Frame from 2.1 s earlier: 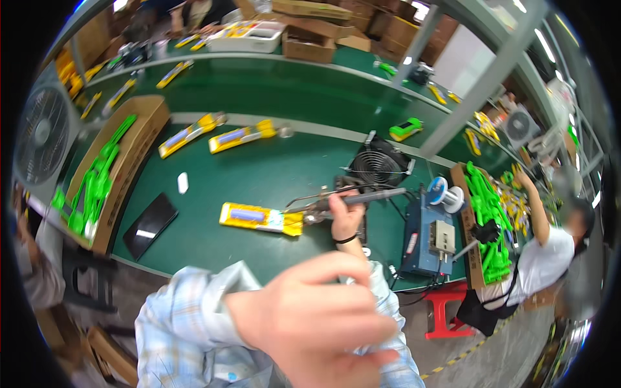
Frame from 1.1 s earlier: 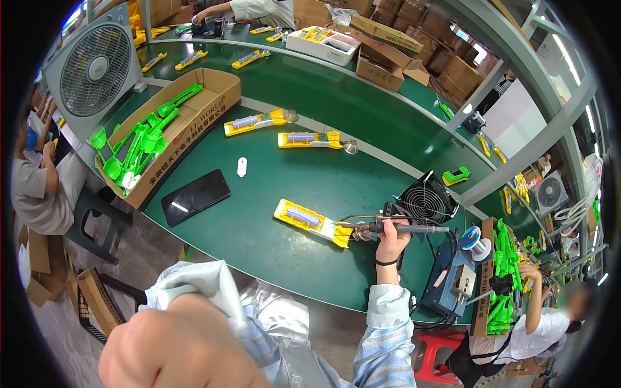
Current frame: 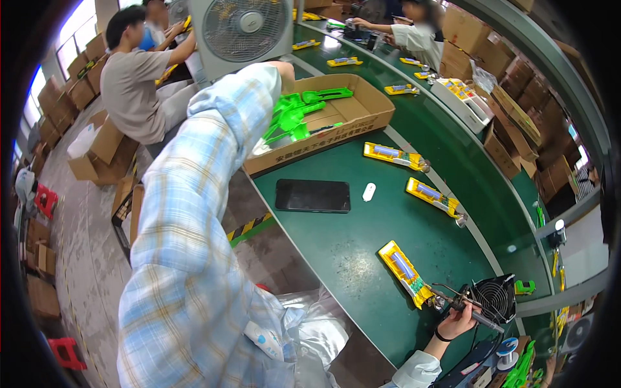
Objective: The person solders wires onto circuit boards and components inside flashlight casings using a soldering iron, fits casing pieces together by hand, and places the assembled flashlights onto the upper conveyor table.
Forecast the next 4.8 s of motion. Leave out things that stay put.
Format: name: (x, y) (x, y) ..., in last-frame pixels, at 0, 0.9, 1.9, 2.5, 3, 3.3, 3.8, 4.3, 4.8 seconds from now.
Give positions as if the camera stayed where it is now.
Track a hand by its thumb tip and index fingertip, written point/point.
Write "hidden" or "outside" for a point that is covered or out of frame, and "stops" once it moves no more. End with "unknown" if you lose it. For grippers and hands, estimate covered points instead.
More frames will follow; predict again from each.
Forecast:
green flashlight casing half with solar panel: hidden (363, 73) (428, 254) (426, 254) (448, 221) (443, 233) (434, 255) (414, 273) (425, 276)
yellow flashlight casing half with battery and circuit board: (406, 274) (406, 274) (406, 274) (406, 274) (406, 274) (406, 274) (406, 274) (406, 274) (412, 290)
left hand: (294, 92)/(292, 89) (355, 71)/(367, 61) (409, 235)/(424, 220) (411, 256)/(426, 247) (430, 218)/(436, 214) (436, 210)/(436, 224) (428, 248)/(433, 244) (406, 261)/(414, 258) (416, 269)/(427, 265)
right hand: (471, 308)/(470, 306) (457, 300)/(453, 299) (461, 305)/(460, 303) (462, 310)/(462, 308) (473, 314)/(470, 312) (474, 317)/(470, 315) (473, 318)/(471, 315) (464, 312)/(464, 309) (461, 312)/(461, 309)

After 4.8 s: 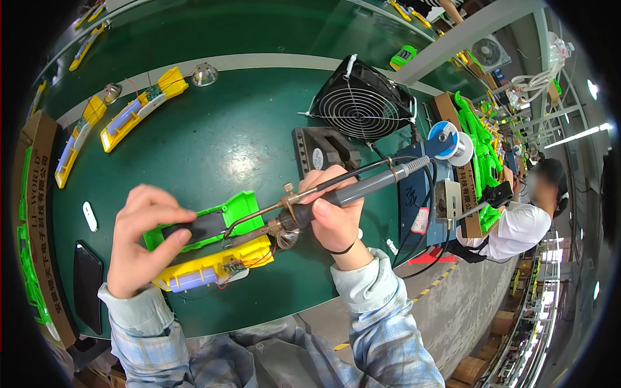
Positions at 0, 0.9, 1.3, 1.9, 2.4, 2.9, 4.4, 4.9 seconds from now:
soldering iron with solder feed tube: (318, 208) (359, 196) (352, 200) (351, 199) (342, 199) (330, 212) (307, 203) (315, 215)
green flashlight casing half with solar panel: (206, 226) (209, 211) stops
yellow flashlight casing half with battery and circuit board: (213, 268) (224, 257) stops
left hand: (184, 237)/(186, 216) (218, 236)/(215, 224) (228, 242)/(227, 237) (220, 231)/(224, 223) (235, 244)/(233, 236) (209, 242)/(209, 239) (206, 238)/(205, 240) (211, 258)/(209, 260)
right hand: (314, 205)/(311, 197) (388, 194)/(367, 183) (358, 193)/(356, 184) (348, 195)/(351, 185) (350, 200)/(350, 187) (330, 209)/(332, 194) (315, 199)/(314, 186) (325, 207)/(324, 192)

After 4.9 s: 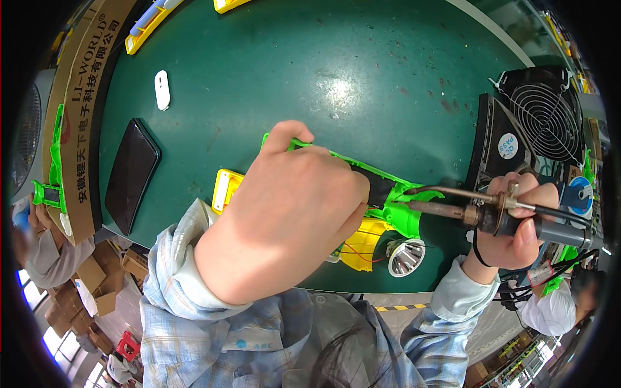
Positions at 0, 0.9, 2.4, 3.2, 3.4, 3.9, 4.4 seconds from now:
soldering iron with solder feed tube: (505, 222) (485, 227) (483, 223) (478, 220) (476, 220) (476, 216) (479, 221)
right hand: (528, 227)/(520, 200) (493, 232)/(496, 211) (502, 230)/(503, 209) (499, 229)/(496, 198) (498, 228)/(495, 198) (497, 223)/(495, 197) (494, 222)/(496, 202)

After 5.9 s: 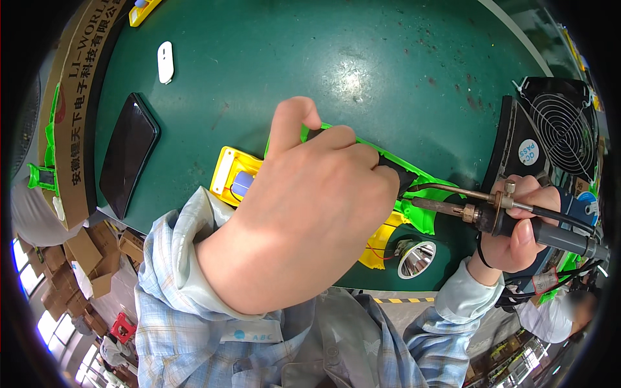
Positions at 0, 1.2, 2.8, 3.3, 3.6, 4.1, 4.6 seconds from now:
right hand: (525, 231)/(519, 206) (524, 229)/(519, 203) (522, 228)/(519, 203) (523, 235)/(520, 212) (519, 233)/(518, 214) (532, 236)/(530, 212) (534, 232)/(531, 211)

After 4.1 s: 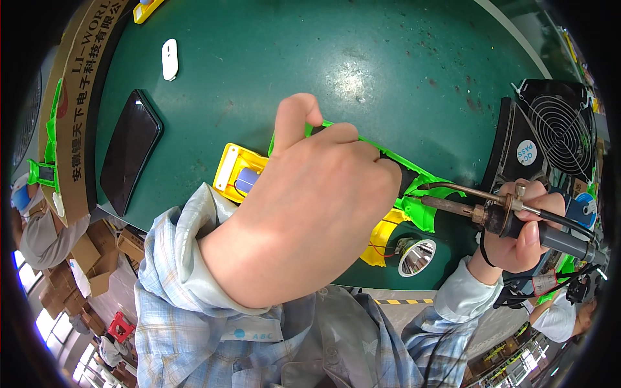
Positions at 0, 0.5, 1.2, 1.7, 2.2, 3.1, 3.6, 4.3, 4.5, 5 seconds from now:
soldering iron with solder feed tube: (510, 224) (512, 223) (523, 222) (528, 186) (517, 151) (519, 195) (526, 210) (522, 210) (521, 217) (521, 206)
green flashlight casing half with solar panel: hidden hidden hidden (30, 220) (30, 220) (23, 171) outside (274, 35) (279, 26) (307, 34)
left hand: (359, 186)/(356, 194) (359, 185)/(357, 191) (395, 223)/(411, 226) unknown
right hand: (530, 232)/(528, 209) (532, 228)/(529, 208) (535, 220)/(529, 205) (532, 181)/(527, 174) (522, 146)/(520, 131) (510, 185)/(511, 185) (524, 203)/(521, 195) (533, 206)/(523, 195) (532, 215)/(521, 202) (537, 209)/(524, 194)

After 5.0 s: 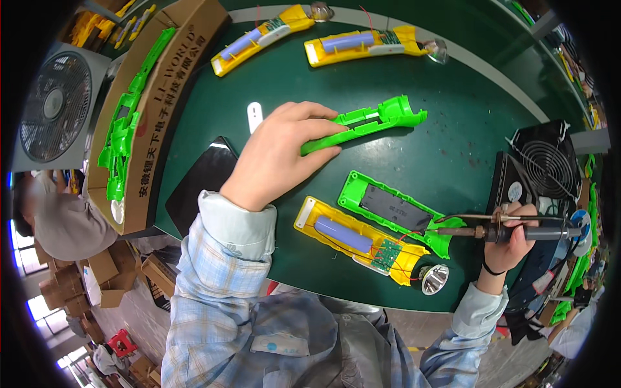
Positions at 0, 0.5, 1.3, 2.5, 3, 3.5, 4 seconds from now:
soldering iron with solder feed tube: (506, 234) (510, 219) (509, 234) (513, 230) (514, 226) (500, 203) (481, 213)
green flashlight casing half with solar panel: (363, 123) (330, 107) stops
left hand: (331, 153)/(338, 129) (291, 226)/(284, 203) (384, 262)/(388, 252) (421, 262)/(424, 257) (400, 251)/(395, 244) (362, 222)/(362, 219) (337, 204)/(343, 190)
right hand: (518, 233)/(509, 225) (518, 214)/(511, 211) (522, 232)/(513, 222) (516, 225)/(513, 218) (521, 222)/(516, 211) (509, 197)/(500, 195) (503, 207)/(488, 203)

